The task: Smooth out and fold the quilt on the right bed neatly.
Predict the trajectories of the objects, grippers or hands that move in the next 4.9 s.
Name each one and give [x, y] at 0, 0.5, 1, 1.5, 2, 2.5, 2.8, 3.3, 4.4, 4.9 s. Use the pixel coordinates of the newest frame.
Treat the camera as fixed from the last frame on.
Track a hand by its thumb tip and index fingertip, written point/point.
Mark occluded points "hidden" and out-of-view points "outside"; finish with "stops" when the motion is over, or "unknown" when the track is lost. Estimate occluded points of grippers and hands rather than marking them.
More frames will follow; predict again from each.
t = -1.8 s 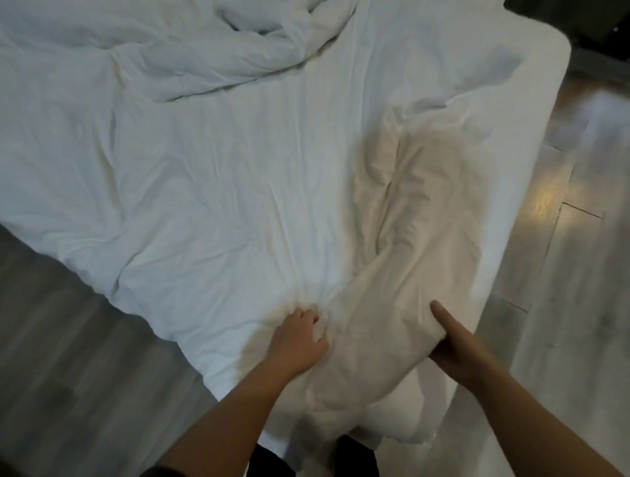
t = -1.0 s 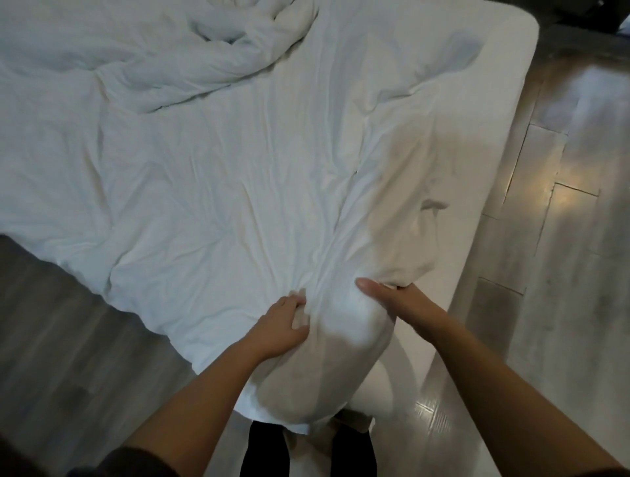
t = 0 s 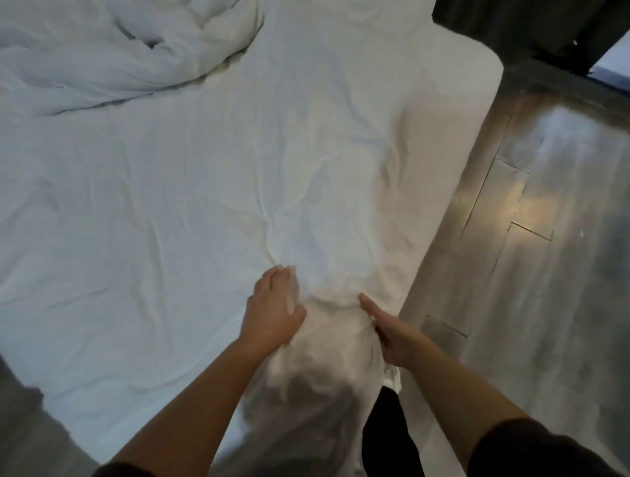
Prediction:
white quilt: [207, 187] [243, 209] [248, 161] [283, 132] [292, 101] [323, 49] [348, 38] [369, 38] outside outside
left hand: [302, 304]/[288, 267] [323, 311]/[317, 273] [380, 244]/[339, 219] [393, 169]/[383, 160] [433, 134]/[412, 141] [419, 62]/[381, 57] [440, 47]/[432, 53] [504, 57]/[481, 74] outside outside
right hand: [352, 299]/[344, 315] [384, 349]/[387, 334] [404, 148]/[390, 169] [417, 95]/[413, 100] [457, 68]/[442, 89] [404, 5]/[403, 22] [465, 19]/[464, 25] [523, 41]/[522, 59] outside outside

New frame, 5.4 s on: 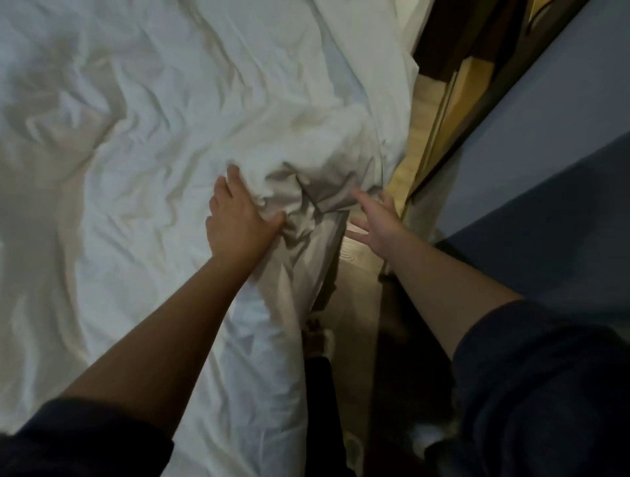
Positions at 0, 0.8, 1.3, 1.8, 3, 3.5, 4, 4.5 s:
white quilt: [172, 177] [232, 18] outside outside outside outside outside outside
left hand: [284, 209]/[231, 166] [304, 88]/[300, 100] outside outside outside outside outside [338, 53]/[325, 41]
right hand: [346, 189]/[373, 191] [362, 50]/[391, 1] outside outside outside outside outside [356, 39]/[364, 27]

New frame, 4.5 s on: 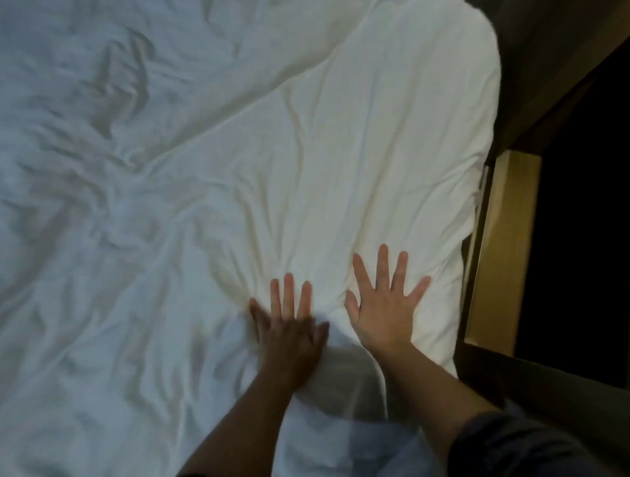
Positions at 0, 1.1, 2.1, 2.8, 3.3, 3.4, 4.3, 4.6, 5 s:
white quilt: [222, 207] outside outside outside outside outside outside outside outside
left hand: [324, 324]/[304, 288] outside outside outside outside outside outside outside outside
right hand: [349, 290]/[361, 257] outside outside outside outside outside outside outside outside

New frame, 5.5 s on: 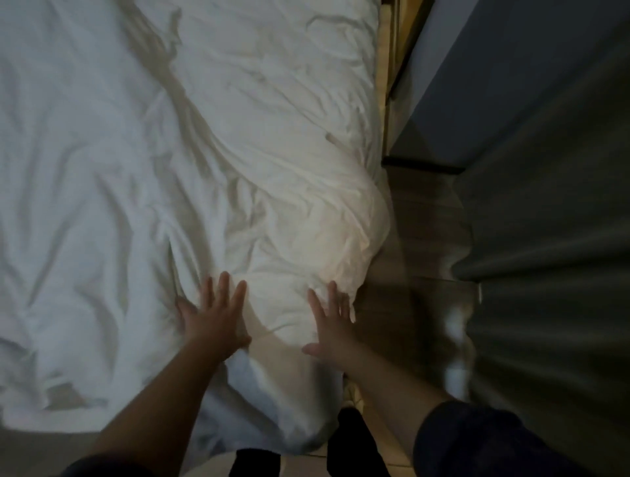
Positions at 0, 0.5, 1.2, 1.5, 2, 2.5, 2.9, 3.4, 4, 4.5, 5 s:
white quilt: [187, 197] [86, 198] [44, 197] [15, 192] outside outside outside outside outside outside outside
left hand: [255, 331]/[241, 277] [101, 341]/[103, 297] outside outside outside outside outside outside outside outside outside
right hand: [301, 347]/[312, 289] [133, 359]/[172, 307] [100, 363]/[123, 314] [25, 351]/[37, 298] outside outside outside outside outside outside outside

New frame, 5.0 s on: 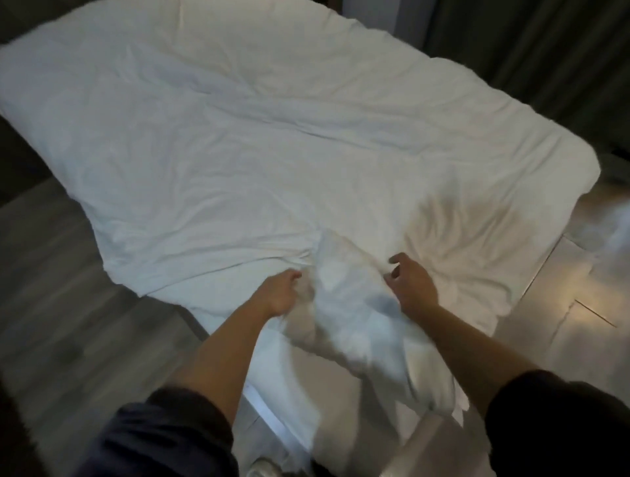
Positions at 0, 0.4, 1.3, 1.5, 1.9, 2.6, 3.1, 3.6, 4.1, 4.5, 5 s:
white quilt: [295, 162] [320, 180] [312, 137] [316, 140] [325, 162] [290, 174] [289, 180] [297, 195] [321, 192] [348, 179] [337, 187]
left hand: [292, 290]/[299, 271] [303, 292]/[301, 274] [294, 129]/[299, 123] [319, 189]/[324, 161] [270, 263]/[297, 233] [252, 278]/[267, 275] [241, 285]/[252, 286] [212, 322]/[236, 301] [291, 231]/[299, 219] [342, 157]/[346, 144] [339, 250]/[343, 225]
right hand: [387, 279]/[389, 265] [375, 286]/[385, 253] [388, 192]/[401, 180] [375, 206]/[392, 181] [330, 295]/[358, 265] [349, 321]/[355, 315] [335, 350]/[343, 345] [289, 384]/[307, 371] [375, 277]/[387, 261] [466, 234]/[488, 230] [396, 275]/[417, 264]

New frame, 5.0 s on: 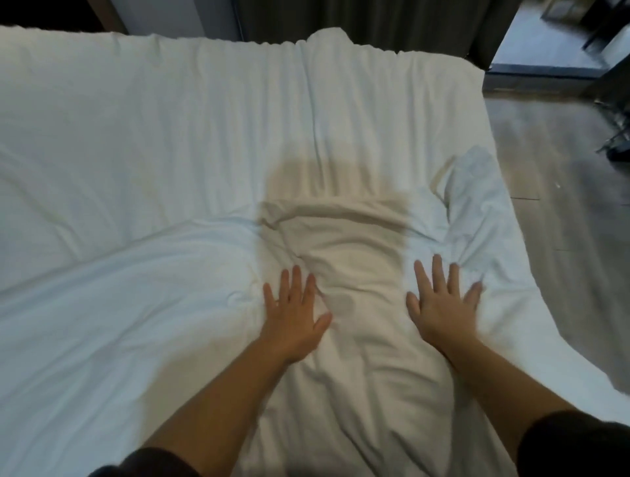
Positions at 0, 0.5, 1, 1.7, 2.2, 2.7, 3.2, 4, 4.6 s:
white quilt: [271, 231] [258, 249] [269, 268] [104, 249] [15, 207] [103, 214] [10, 244] outside outside
left hand: [332, 311]/[309, 273] outside/[341, 427] outside outside outside [82, 256]/[79, 231] outside outside outside
right hand: [411, 291]/[420, 262] [544, 378]/[552, 398] [575, 476]/[595, 439] [138, 334]/[133, 294] [131, 205]/[142, 198] [150, 243]/[163, 216] outside/[28, 347] outside/[11, 427] outside

